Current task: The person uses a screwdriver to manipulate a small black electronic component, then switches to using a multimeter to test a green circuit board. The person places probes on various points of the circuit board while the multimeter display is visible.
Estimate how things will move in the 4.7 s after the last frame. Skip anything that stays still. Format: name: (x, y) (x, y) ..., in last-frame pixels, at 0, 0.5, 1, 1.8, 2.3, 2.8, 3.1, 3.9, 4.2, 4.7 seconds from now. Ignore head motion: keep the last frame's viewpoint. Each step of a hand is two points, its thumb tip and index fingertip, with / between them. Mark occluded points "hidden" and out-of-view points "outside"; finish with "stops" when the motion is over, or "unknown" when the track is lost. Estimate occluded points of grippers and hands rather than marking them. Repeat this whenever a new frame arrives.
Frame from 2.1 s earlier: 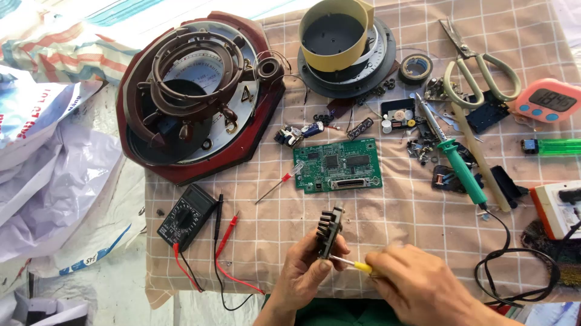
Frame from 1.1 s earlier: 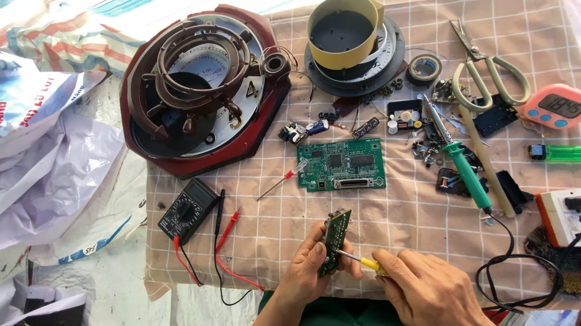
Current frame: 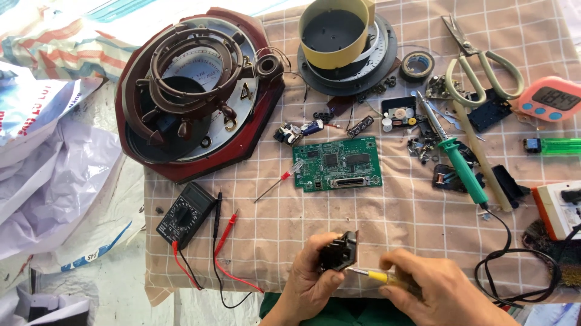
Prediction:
yellow-handled screwdriver: (384, 278) (383, 279) (380, 270) (376, 268) (374, 280) (378, 281) (378, 280) (378, 276) (380, 278) (374, 278)
narrow circuit board with black connector block: (340, 252) (340, 251) (335, 252) (330, 245) (330, 250) (333, 253) (332, 250) (334, 248) (338, 248) (332, 250)
left hand: (341, 273)/(340, 240) (344, 274)/(344, 234) (338, 273)/(343, 238) (336, 271)/(344, 239) (338, 274)/(342, 250) (341, 279)/(345, 239) (341, 275)/(344, 241) (333, 268)/(342, 263) (336, 269)/(348, 239) (331, 270)/(342, 252)
right hand: (386, 292)/(386, 271) (386, 286)/(381, 271) (384, 273)/(380, 252) (388, 273)/(383, 257) (383, 295)/(368, 282) (383, 293)/(373, 287) (385, 284)/(373, 275) (384, 282)/(380, 266) (385, 282)/(375, 298) (379, 284)/(371, 271)

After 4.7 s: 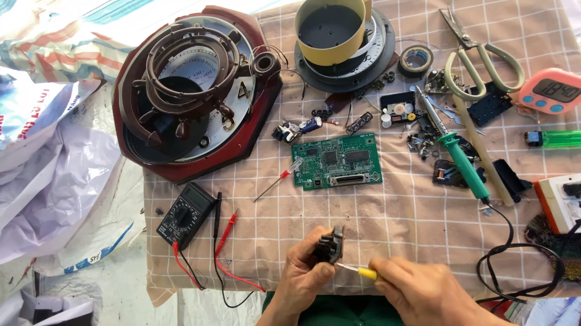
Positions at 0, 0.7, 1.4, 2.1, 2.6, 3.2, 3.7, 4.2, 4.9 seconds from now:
yellow-handled screwdriver: (373, 274) (370, 286) (370, 279) (390, 262) (385, 266) (384, 265) (384, 262) (383, 271) (382, 274)
narrow circuit board with black connector block: (330, 247) (330, 253) (331, 247) (331, 262) (339, 251) (336, 246) (331, 254) stops
left hand: (329, 267)/(340, 249) (334, 274)/(339, 235) (336, 264)/(343, 244) (317, 245)/(347, 225) (333, 256)/(350, 228) (341, 257)/(345, 228) (347, 275)/(347, 232) (336, 269)/(350, 234) (339, 276)/(344, 232)
right hand: (379, 281)/(371, 268) (372, 281)/(368, 300) (368, 278)/(368, 297) (404, 275)/(387, 251) (398, 272)/(379, 257) (396, 268)/(382, 256) (379, 270)/(384, 253) (398, 267)/(387, 261) (388, 280)/(380, 261)

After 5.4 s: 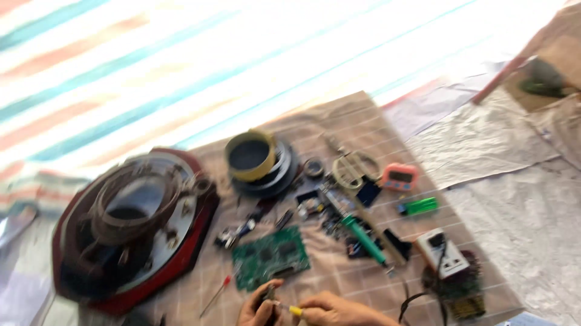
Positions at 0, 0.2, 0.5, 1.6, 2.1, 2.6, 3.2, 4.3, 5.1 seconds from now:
yellow-handled screwdriver: (300, 312) (304, 299) (310, 276) hidden hidden (337, 319) (335, 317) (334, 312) outside
narrow circuit board with black connector block: (269, 298) hidden hidden (256, 308) (248, 298) (257, 303) (257, 307) (270, 302) (271, 313)

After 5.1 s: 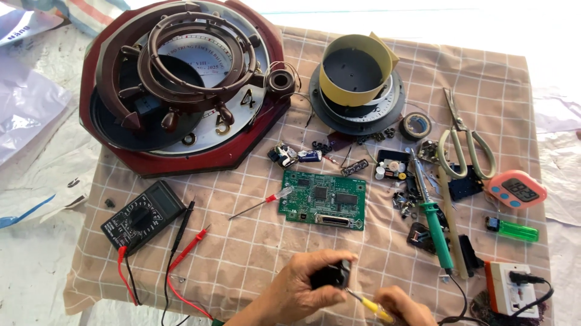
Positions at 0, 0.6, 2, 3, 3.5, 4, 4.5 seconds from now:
yellow-handled screwdriver: (379, 311) (371, 308) (358, 301) (360, 311) outside outside (356, 314)
narrow circuit board with black connector block: (333, 275) (326, 281) (315, 276) (313, 283) (315, 304) (311, 307) (306, 297)
left hand: (345, 297)/(357, 262) (339, 298)/(344, 267) (326, 292)/(335, 261) (321, 298)/(332, 266) (323, 325)/(334, 279) outside/(328, 282) (315, 315)/(324, 273)
right hand: (371, 320)/(374, 304) (369, 310)/(372, 298) (359, 306)/(353, 292) outside/(354, 304) (374, 325)/(357, 322) outside (353, 315)/(356, 295)

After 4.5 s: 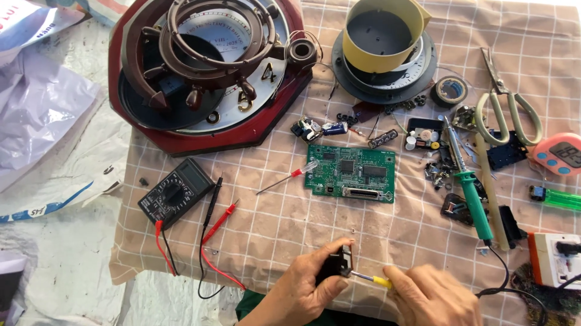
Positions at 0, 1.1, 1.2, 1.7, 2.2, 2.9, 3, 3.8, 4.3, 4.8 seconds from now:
yellow-handled screwdriver: (388, 283) (388, 290) (385, 290) (385, 292) (389, 284) (383, 295) (384, 295) (407, 274) (407, 273) (392, 292)
narrow circuit board with black connector block: (337, 264) (338, 266) (338, 266) (338, 267) (340, 270) (341, 267) (342, 268) (340, 280) (336, 272) (351, 269)
left hand: (347, 280)/(354, 242) (347, 281)/(356, 245) (347, 283)/(357, 246) (351, 284)/(357, 246) (349, 288)/(354, 244) (353, 285)/(354, 241) (353, 285)/(357, 246) (333, 258)/(353, 230) (338, 250)/(355, 240) (347, 265)/(365, 242)
right hand: (384, 284)/(387, 264) (392, 298)/(389, 275) (388, 296)/(380, 280) (380, 297)/(367, 297) (390, 290)/(385, 268) (385, 293)/(373, 306) (386, 291)/(373, 309) (413, 294)/(397, 251) (422, 305)/(400, 294) (403, 302)/(393, 280)

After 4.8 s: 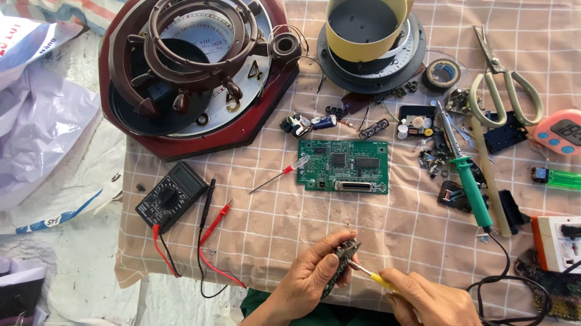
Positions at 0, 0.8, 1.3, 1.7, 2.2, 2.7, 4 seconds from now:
yellow-handled screwdriver: (385, 283) (391, 289) (384, 281) (381, 293) (379, 289) (380, 301) (412, 225)
narrow circuit board with black connector block: (340, 263) (344, 261) (337, 261) (342, 268) (339, 267) (342, 273) (359, 241)
left hand: (335, 259)/(355, 235) (350, 277)/(358, 243) (345, 277)/(348, 244) (346, 282)/(351, 251) (344, 282)/(348, 250) (343, 288)/(350, 259) (340, 233)/(336, 217)
right hand: (397, 293)/(386, 272) (390, 299)/(390, 277) (382, 288)/(379, 270) (384, 295)/(365, 307) (381, 293)/(372, 295) (379, 303)/(371, 323) (369, 256)/(373, 239)

